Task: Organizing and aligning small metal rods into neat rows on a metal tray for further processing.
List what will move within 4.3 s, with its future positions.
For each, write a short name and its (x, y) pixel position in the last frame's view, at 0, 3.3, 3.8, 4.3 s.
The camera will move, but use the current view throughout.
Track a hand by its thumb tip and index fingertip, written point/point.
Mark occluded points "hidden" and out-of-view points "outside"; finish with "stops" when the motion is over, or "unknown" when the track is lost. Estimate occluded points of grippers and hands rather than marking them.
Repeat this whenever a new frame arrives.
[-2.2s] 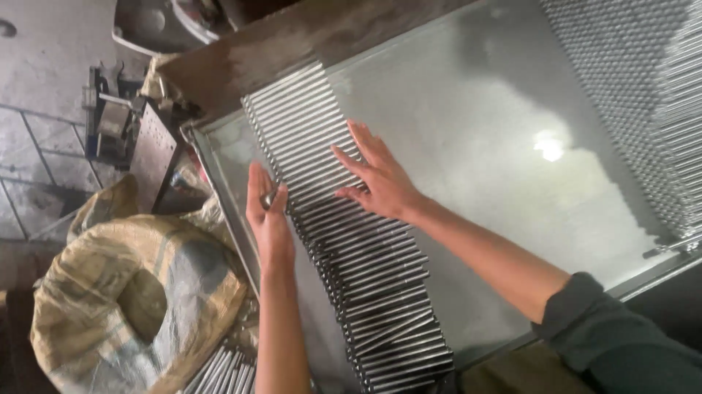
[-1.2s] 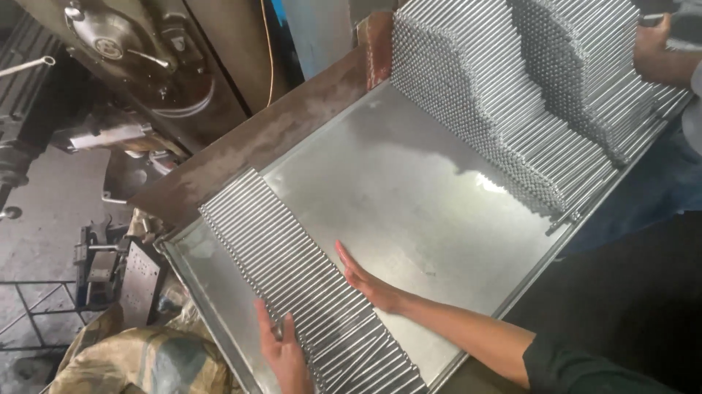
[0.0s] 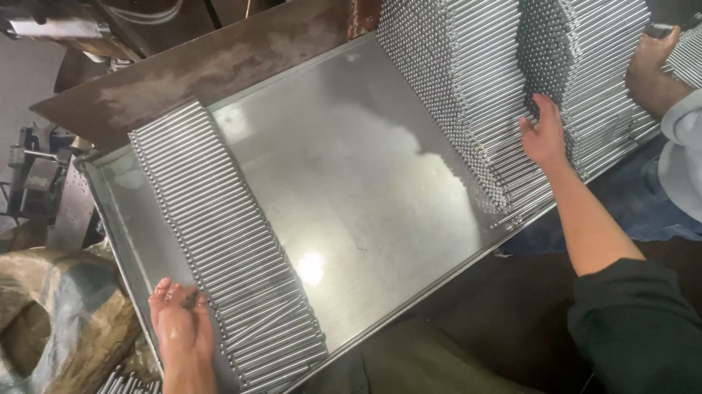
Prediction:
bunch of steel rods: hidden (244, 348) (263, 338) (258, 347)
left hand: (188, 291)/(166, 284) (194, 333)/(216, 356) (173, 333)/(204, 333) (185, 339)/(216, 349)
right hand: (520, 118)/(534, 97) (253, 372)/(246, 346) (297, 335)/(266, 320) (277, 362)/(264, 344)

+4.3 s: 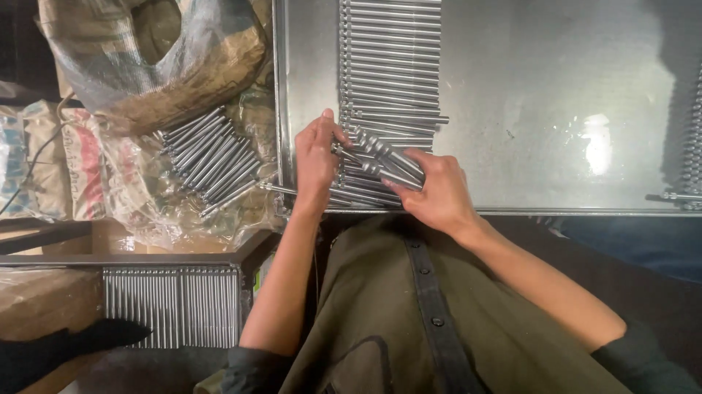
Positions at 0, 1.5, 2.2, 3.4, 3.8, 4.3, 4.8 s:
bunch of steel rods: (389, 163) (371, 157) (367, 182) (371, 166) (365, 167) (368, 139) (363, 111)
left hand: (327, 113)/(347, 141) (294, 112)/(316, 129) (332, 124)/(337, 156) (312, 114)/(334, 143) (329, 105)/(349, 133) (328, 85)/(349, 118) (353, 62)/(361, 103)
right hand: (399, 188)/(397, 164) (400, 178)/(385, 149) (386, 202)/(386, 182) (371, 184)/(373, 170) (391, 186)/(369, 155) (379, 157)/(372, 142) (375, 128)/(371, 121)

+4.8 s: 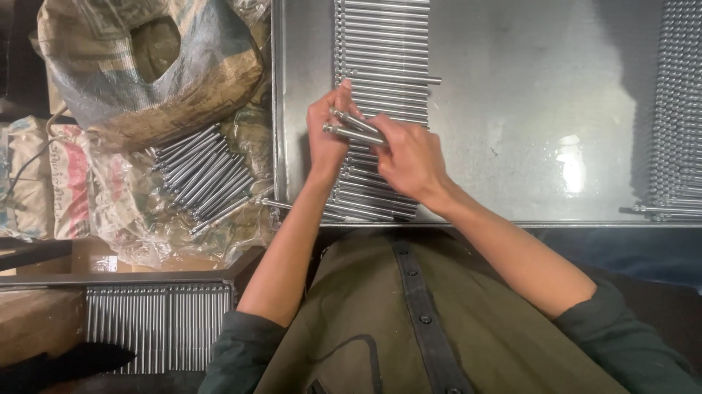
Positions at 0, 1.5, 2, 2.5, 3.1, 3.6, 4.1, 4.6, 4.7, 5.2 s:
bunch of steel rods: (360, 129) (397, 118) (360, 188) (370, 193) (357, 185) (356, 188) (355, 188) (352, 194) (350, 194) (353, 188)
left hand: (352, 84)/(358, 121) (285, 107)/(310, 124) (328, 135)/(344, 165) (325, 143)/(341, 171) (297, 143)/(321, 167) (326, 148)/(343, 177) (309, 144)/(330, 167) (322, 158)/(340, 183) (319, 157)/(340, 182) (328, 160)/(345, 183)
right hand: (372, 145)/(367, 138) (401, 144)/(386, 123) (388, 209)/(378, 194) (381, 206)/(373, 204) (382, 198)/(372, 191) (369, 198)/(363, 191) (370, 194)/(361, 186) (361, 200)/(349, 195) (360, 201)/(348, 195) (376, 195)/(360, 192)

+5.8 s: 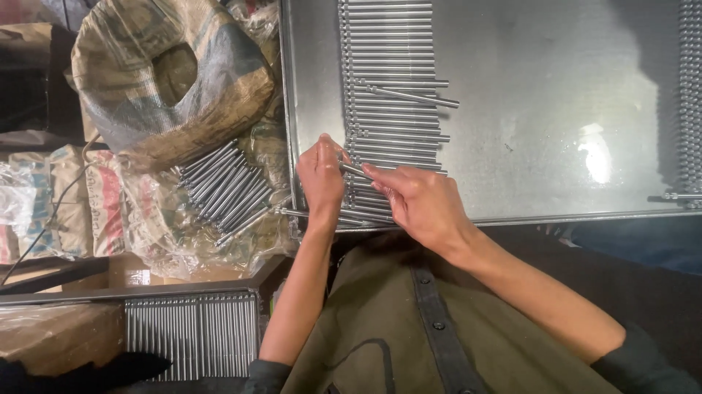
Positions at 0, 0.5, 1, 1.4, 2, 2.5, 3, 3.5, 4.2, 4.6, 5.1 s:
small metal ring gauge: hidden hidden (346, 161) (346, 157) (344, 148) (343, 146) (335, 140) (351, 132) hidden hidden hidden
bunch of steel rods: hidden hidden hidden hidden hidden outside (642, 132) (539, 106) (395, 134) stops
left hand: (320, 140)/(347, 164) (274, 94)/(311, 125) (364, 155)/(346, 126) (368, 155)/(348, 118) (336, 124)/(352, 137) (330, 123)/(352, 133) (325, 116)/(346, 129) (337, 104)/(359, 120) (315, 80)/(342, 104) (350, 88)/(366, 118) (341, 84)/(362, 109)
right hand: (379, 184)/(365, 177) (383, 206)/(389, 204) (409, 165)/(455, 127) (477, 142)/(501, 108) outside (656, 169)/outside (635, 135)/(655, 118) (511, 125)/(515, 124) (422, 150)/(409, 123) (415, 155)/(411, 140) (427, 152)/(401, 119)

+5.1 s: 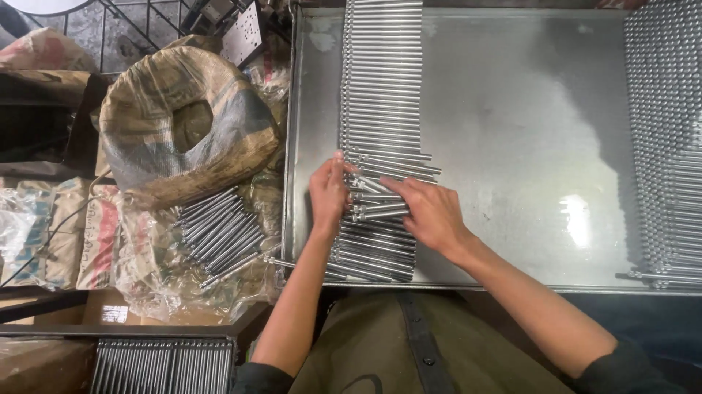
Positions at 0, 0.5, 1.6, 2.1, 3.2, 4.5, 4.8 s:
bunch of steel rods: (378, 198) (374, 207) (371, 219) (370, 210) (362, 206) hidden hidden
left hand: (334, 155)/(352, 177) (348, 172)/(357, 197) (345, 175)/(359, 204) (338, 171)/(352, 197) (333, 165)/(349, 189) (353, 111)/(334, 79) (358, 109)/(340, 75)
right hand: (407, 219)/(385, 188) (380, 228)/(376, 214) (377, 232)/(376, 225) (380, 226)/(375, 223) (379, 214)/(369, 206) (382, 147)/(385, 118) (385, 112)/(435, 79)

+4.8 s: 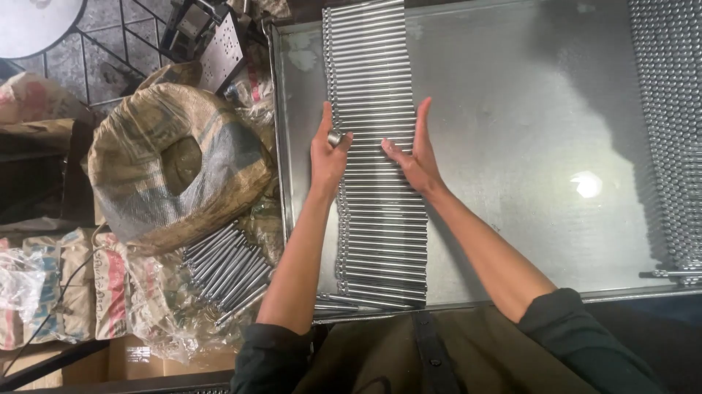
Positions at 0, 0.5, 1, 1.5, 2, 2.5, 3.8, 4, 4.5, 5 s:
small metal ring gauge: (335, 138) (298, 169) (319, 219) (315, 226) (314, 219) (352, 202) hidden hidden hidden hidden
bunch of steel rods: hidden hidden hidden (680, 180) (538, 180) (397, 219) (378, 213) (375, 213) (369, 223) (368, 234)
left hand: (350, 137)/(326, 103) (322, 158)/(307, 139) (322, 199)/(319, 199) (319, 206)/(315, 207) (296, 198)/(320, 213) (340, 174)/(363, 196) (340, 178)/(347, 204) (337, 182)/(346, 205) (339, 196)/(353, 222) (328, 190)/(341, 211)
right hand: (379, 141)/(428, 96) (653, 141)/(685, 117) outside (655, 200)/(670, 163) (528, 163)/(530, 163) (412, 238)/(408, 242) (388, 231)/(388, 241) (390, 235)/(385, 235) (374, 245)/(380, 253) (378, 245)/(377, 251)

